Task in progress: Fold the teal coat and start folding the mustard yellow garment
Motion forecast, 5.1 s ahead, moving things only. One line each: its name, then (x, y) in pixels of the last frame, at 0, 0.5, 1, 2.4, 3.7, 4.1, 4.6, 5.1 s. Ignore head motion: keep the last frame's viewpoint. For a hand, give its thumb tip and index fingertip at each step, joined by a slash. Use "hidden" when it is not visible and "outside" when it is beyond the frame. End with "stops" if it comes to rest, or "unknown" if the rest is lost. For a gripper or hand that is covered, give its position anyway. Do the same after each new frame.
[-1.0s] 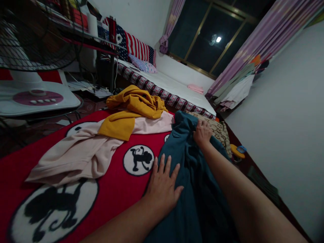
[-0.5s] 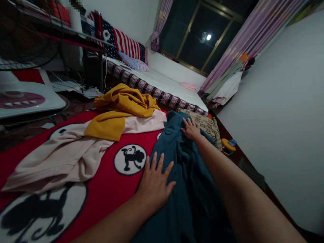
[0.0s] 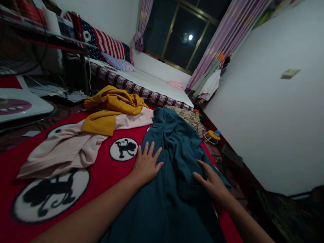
teal coat: (171, 171) (174, 174) (176, 169) (169, 172) (168, 155) (168, 157) (173, 165) (183, 177)
left hand: (163, 163)/(162, 149) (164, 167)/(167, 153) (163, 156)/(164, 153) (157, 148)/(153, 143) (156, 161)/(155, 163) (155, 160)/(161, 153) (155, 157)/(159, 151) (177, 188)/(182, 171)
right hand: (194, 173)/(196, 161) (208, 164)/(205, 160) (217, 175)/(207, 185) (178, 168)/(177, 169) (173, 120)/(174, 118) (156, 127)/(156, 120) (164, 211)/(156, 186) (219, 201)/(217, 181)

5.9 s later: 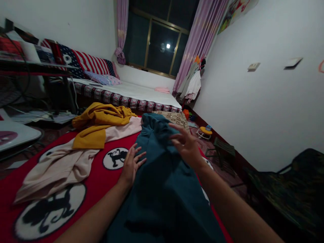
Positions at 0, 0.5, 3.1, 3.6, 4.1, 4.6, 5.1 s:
teal coat: (160, 172) (153, 171) (155, 171) (154, 169) (157, 171) (157, 176) (155, 174)
left hand: (135, 148)/(140, 144) (143, 153)/(148, 143) (149, 152)/(148, 146) (138, 146)/(133, 157) (122, 140)/(124, 139) (132, 149)/(124, 140) (149, 164)/(155, 160)
right hand: (174, 140)/(171, 125) (155, 159)/(158, 153) (162, 162)/(157, 150) (172, 147)/(171, 144) (190, 177)/(190, 168) (200, 201)/(198, 189) (162, 175)/(162, 149)

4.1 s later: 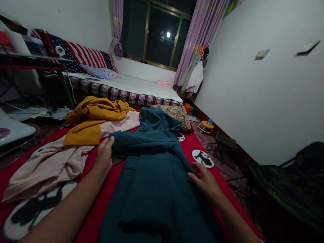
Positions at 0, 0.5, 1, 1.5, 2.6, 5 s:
teal coat: (154, 167) (154, 172) (150, 171) (160, 175) (162, 168) (158, 169)
left hand: (117, 136)/(119, 135) (127, 145)/(119, 135) (144, 161)/(151, 156) (146, 170)/(139, 154) (170, 211)/(178, 201) (146, 153)/(144, 145)
right hand: (189, 172)/(189, 163) (199, 197)/(197, 185) (159, 171)/(158, 144) (209, 138)/(204, 132) (204, 140)/(202, 131) (181, 118)/(184, 111)

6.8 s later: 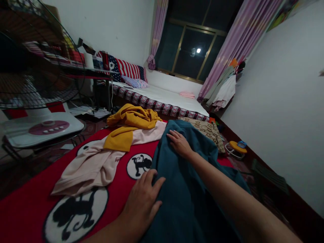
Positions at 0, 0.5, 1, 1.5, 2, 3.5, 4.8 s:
teal coat: (182, 181) (180, 184) (188, 199) (193, 200) (196, 205) (181, 205) (173, 176)
left hand: (156, 197)/(166, 180) (171, 238)/(171, 188) (165, 225)/(168, 187) (196, 200)/(193, 177) (190, 200)/(193, 191) (171, 134)/(175, 133) (195, 150)/(197, 142)
right hand: (172, 143)/(167, 135) (161, 144)/(161, 135) outside (250, 225)/(242, 215) (301, 155)/(294, 153) outside (203, 133)/(205, 141)

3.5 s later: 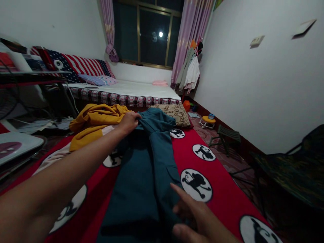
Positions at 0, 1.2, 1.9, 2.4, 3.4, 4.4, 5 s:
teal coat: (148, 169) (149, 155) (149, 153) (150, 151) (151, 152) (148, 150) (143, 159)
left hand: (136, 121)/(142, 119) (160, 128)/(162, 122) (161, 132)/(160, 133) (152, 129)/(148, 130) (149, 126)/(150, 128) (172, 154)/(174, 144) (111, 142)/(117, 138)
right hand: (177, 232)/(171, 189) (168, 114)/(172, 120) (169, 121)/(160, 117) (172, 121)/(167, 122) (174, 122)/(175, 120) (156, 129)/(156, 122) (159, 139)/(159, 132)

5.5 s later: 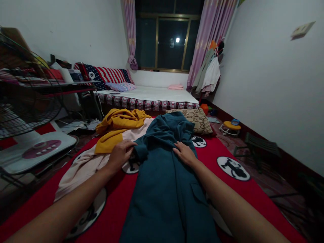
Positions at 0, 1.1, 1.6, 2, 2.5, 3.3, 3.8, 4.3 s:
teal coat: (164, 169) (172, 181) (162, 165) (166, 159) (166, 159) (164, 153) (163, 154) (170, 154)
left hand: (133, 147)/(138, 145) (171, 222)/(170, 204) (185, 150)/(184, 137) (182, 158)/(181, 144) (187, 160)/(186, 150) (179, 155)/(173, 142) (179, 156)/(172, 144) (164, 147)/(157, 136)
right hand: (173, 148)/(173, 144) (194, 213)/(187, 183) (193, 216)/(184, 191) (192, 141)/(190, 137) (184, 128)/(184, 126) (164, 114)/(161, 118) (158, 122)/(161, 116) (158, 121)/(159, 118)

